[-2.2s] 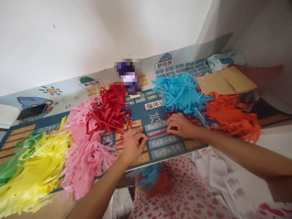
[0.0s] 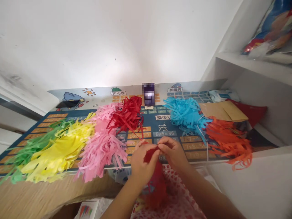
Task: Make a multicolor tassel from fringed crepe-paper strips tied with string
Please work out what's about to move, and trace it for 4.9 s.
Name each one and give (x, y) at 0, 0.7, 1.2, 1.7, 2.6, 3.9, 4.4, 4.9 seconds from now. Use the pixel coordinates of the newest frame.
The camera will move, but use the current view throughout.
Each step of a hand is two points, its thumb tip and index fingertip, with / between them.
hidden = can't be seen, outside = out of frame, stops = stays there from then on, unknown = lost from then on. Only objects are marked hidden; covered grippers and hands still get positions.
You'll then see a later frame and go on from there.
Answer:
red fringed paper strip: (152, 158) (149, 162) (145, 159) (145, 164) (147, 158) (152, 165) (152, 161) (150, 158)
left hand: (157, 149)/(158, 148) (154, 145)/(154, 147) (144, 141)/(145, 146) (146, 141)/(146, 146) (150, 138)/(150, 143) (153, 141)/(155, 144) (156, 144)/(156, 145) (153, 142)/(152, 141)
right hand: (158, 146)/(158, 145) (156, 143)/(157, 144) (165, 122)/(163, 123) (166, 123)/(165, 123) (157, 137)/(154, 138) (158, 139)/(157, 139) (157, 142)/(158, 143) (158, 142)/(156, 143)

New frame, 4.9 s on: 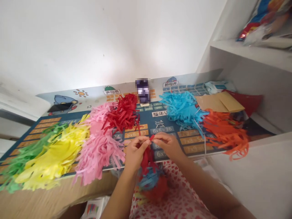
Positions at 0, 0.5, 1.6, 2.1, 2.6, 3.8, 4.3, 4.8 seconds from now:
red fringed paper strip: (147, 158) (148, 159) (149, 156) (146, 154) (141, 161) (142, 164) (140, 178) (148, 179)
white string: (202, 131) (202, 131) hidden (204, 140) (178, 149) hidden hidden (202, 133)
multicolor paper tassel bunch: (152, 184) (152, 184) (152, 184) (152, 184) (152, 184) (160, 192) (159, 199) (140, 191)
left hand: (149, 140)/(148, 139) (150, 141)/(149, 141) (153, 140)/(152, 141) (144, 139)/(144, 137) (135, 145)/(133, 144) (164, 182)/(169, 180) (165, 180)/(166, 179) (99, 134)/(101, 132)

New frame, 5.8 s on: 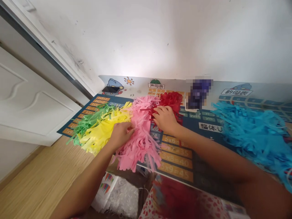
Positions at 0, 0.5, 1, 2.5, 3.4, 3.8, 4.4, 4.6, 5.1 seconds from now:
pink fringed paper strip: (141, 125) (141, 125) (138, 124) (203, 129) (207, 163) (202, 164) (195, 157) stops
left hand: (134, 129)/(134, 130) (133, 128)/(132, 130) (130, 123)/(128, 124) (198, 149)/(198, 146) (194, 176)/(199, 173) (189, 168)/(191, 168) (184, 149)/(179, 151) (184, 149)/(178, 151) (185, 149)/(185, 146)
right hand: (154, 119)/(154, 117) (149, 119)/(148, 119) (146, 124)/(144, 120) (190, 126)/(181, 120) (225, 162)/(225, 150) (212, 174)/(209, 176) (203, 152)/(205, 156) (202, 152)/(205, 157) (204, 153)/(205, 153)

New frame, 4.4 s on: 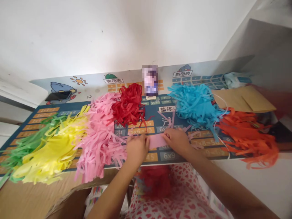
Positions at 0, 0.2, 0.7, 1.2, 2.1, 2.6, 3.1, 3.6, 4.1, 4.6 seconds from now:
left hand: (148, 138)/(145, 141) (148, 138)/(145, 141) (148, 138)/(148, 135) (155, 150)/(153, 145) (146, 139)/(146, 142) (147, 137)/(144, 142) (155, 144)/(151, 142) (149, 141)/(149, 142) (145, 139)/(145, 141) (146, 138)/(143, 141)
right hand: (163, 134)/(166, 137) (163, 135)/(166, 137) (164, 134)/(166, 135) (167, 144)/(166, 145) (164, 135)/(168, 137) (164, 135)/(169, 137) (163, 140)/(164, 140) (161, 137)/(162, 140) (166, 135)/(167, 136) (166, 134)/(169, 136)

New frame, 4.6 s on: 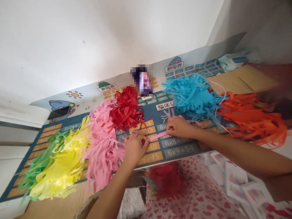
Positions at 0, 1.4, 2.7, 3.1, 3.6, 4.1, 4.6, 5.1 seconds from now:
pink fringed paper strip: (158, 136) (159, 138) (159, 138) (155, 140) (166, 174) (166, 179) (140, 169) (145, 162)
left hand: (148, 138)/(146, 142) (150, 143)/(150, 143) (157, 143)/(157, 144) (151, 143)/(154, 140) (156, 159)/(159, 159) (157, 159)/(160, 159) (127, 148)/(131, 152) (134, 142)/(138, 145)
right hand: (168, 131)/(171, 132) (167, 133)/(169, 134) (160, 140)/(163, 140) (156, 141)/(157, 141) (160, 162)/(163, 159) (158, 159)/(161, 157) (146, 88)/(149, 77) (162, 90)/(164, 91)

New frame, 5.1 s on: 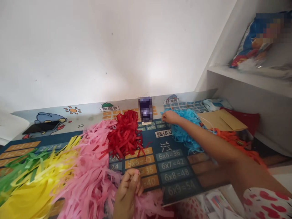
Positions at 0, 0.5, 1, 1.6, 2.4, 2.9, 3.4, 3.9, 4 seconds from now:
pink fringed paper strip: (148, 203) (155, 211) (163, 213) (172, 217) outside outside outside outside outside
left hand: (137, 174)/(139, 178) (146, 177)/(147, 181) (159, 175)/(160, 179) (171, 185)/(173, 186) (174, 194)/(173, 192) (172, 193)/(172, 191) (174, 195)/(174, 198) (175, 190)/(173, 191) (175, 190)/(173, 193)
right hand: (162, 119)/(164, 120) (161, 121)/(164, 120) (162, 161)/(160, 163) (174, 180)/(175, 178) (176, 187)/(174, 188) (176, 186)/(176, 187) (181, 188)/(181, 193) (178, 190)/(175, 194) (179, 188)/(175, 192)

